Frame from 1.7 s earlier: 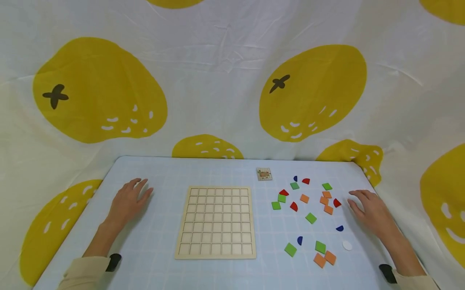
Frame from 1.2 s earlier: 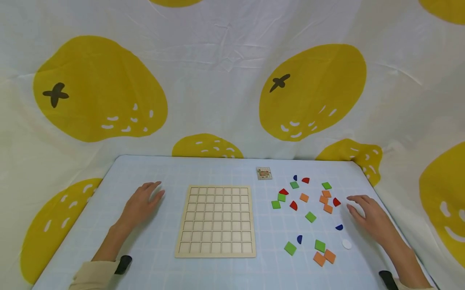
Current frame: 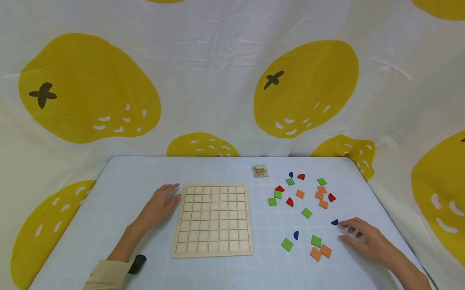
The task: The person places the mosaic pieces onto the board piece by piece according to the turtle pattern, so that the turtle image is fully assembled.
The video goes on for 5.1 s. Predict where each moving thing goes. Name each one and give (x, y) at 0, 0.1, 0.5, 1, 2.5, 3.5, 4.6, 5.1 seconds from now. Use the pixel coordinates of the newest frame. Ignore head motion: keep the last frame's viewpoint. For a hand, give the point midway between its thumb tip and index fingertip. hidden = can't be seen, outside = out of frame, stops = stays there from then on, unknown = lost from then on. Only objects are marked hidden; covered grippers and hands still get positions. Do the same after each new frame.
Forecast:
round white eye piece: (342, 238) (342, 238) (342, 238) (340, 234) (317, 213) (291, 198) (266, 187) (250, 180)
left hand: (177, 191) (177, 192) (181, 194) (184, 197) stops
right hand: (340, 236) (340, 238) (339, 242) (338, 240) (317, 216) (291, 201) (264, 186) (247, 181)

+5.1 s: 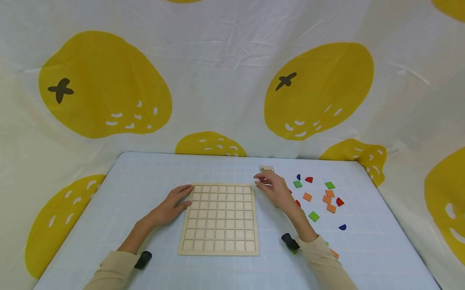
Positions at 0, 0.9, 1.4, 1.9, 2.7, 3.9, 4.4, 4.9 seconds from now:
round white eye piece: (257, 180) (231, 179) (218, 187) (207, 191) (198, 195) stops
right hand: (255, 182) (228, 182) (216, 187) (205, 190) (196, 194) stops

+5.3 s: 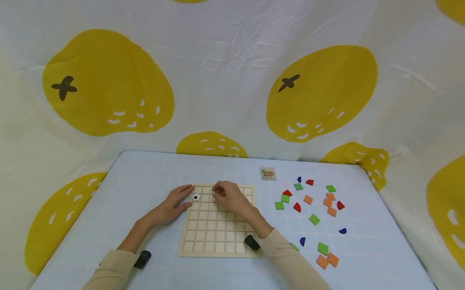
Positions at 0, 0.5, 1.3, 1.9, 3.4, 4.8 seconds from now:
green square tile: (279, 205) (279, 205) (280, 205) (280, 205) (245, 197) (204, 200)
right hand: (211, 195) (232, 193) (265, 200) (274, 207) (243, 197) (202, 199)

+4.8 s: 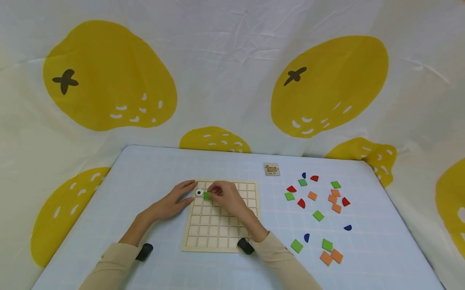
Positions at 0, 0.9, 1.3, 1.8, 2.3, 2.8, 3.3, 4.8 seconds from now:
green square tile: (207, 196) (198, 200) stops
right hand: (206, 195) (197, 201) (197, 200) (205, 199) (225, 194) (247, 189) (268, 186) (290, 192)

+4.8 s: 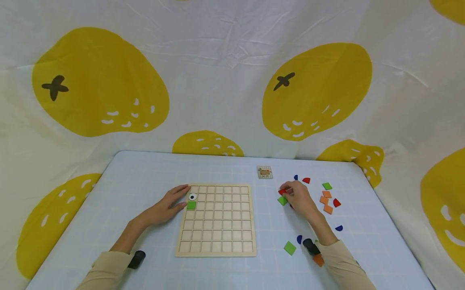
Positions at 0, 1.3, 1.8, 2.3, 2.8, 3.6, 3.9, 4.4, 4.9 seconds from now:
red quarter-circle tile: (283, 192) (255, 188) (243, 185) (230, 187) (213, 191) (202, 197) stops
right hand: (282, 194) (254, 189) (240, 188) (226, 187) (210, 190) (197, 195) (197, 196) (202, 197) (219, 195)

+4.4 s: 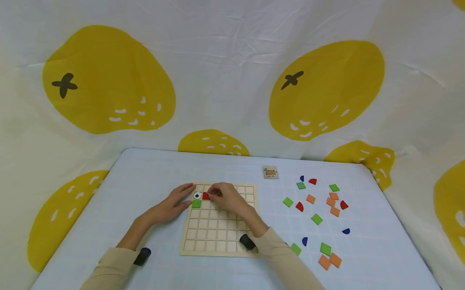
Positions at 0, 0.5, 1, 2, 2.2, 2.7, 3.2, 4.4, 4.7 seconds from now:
green square tile: (288, 202) (288, 202) (288, 202) (289, 201) (289, 201) (284, 199) (268, 195) (221, 195) (213, 197)
right hand: (207, 196) (224, 194) (247, 191) (285, 203) (285, 203) (281, 201) (266, 196) (220, 196) (211, 198)

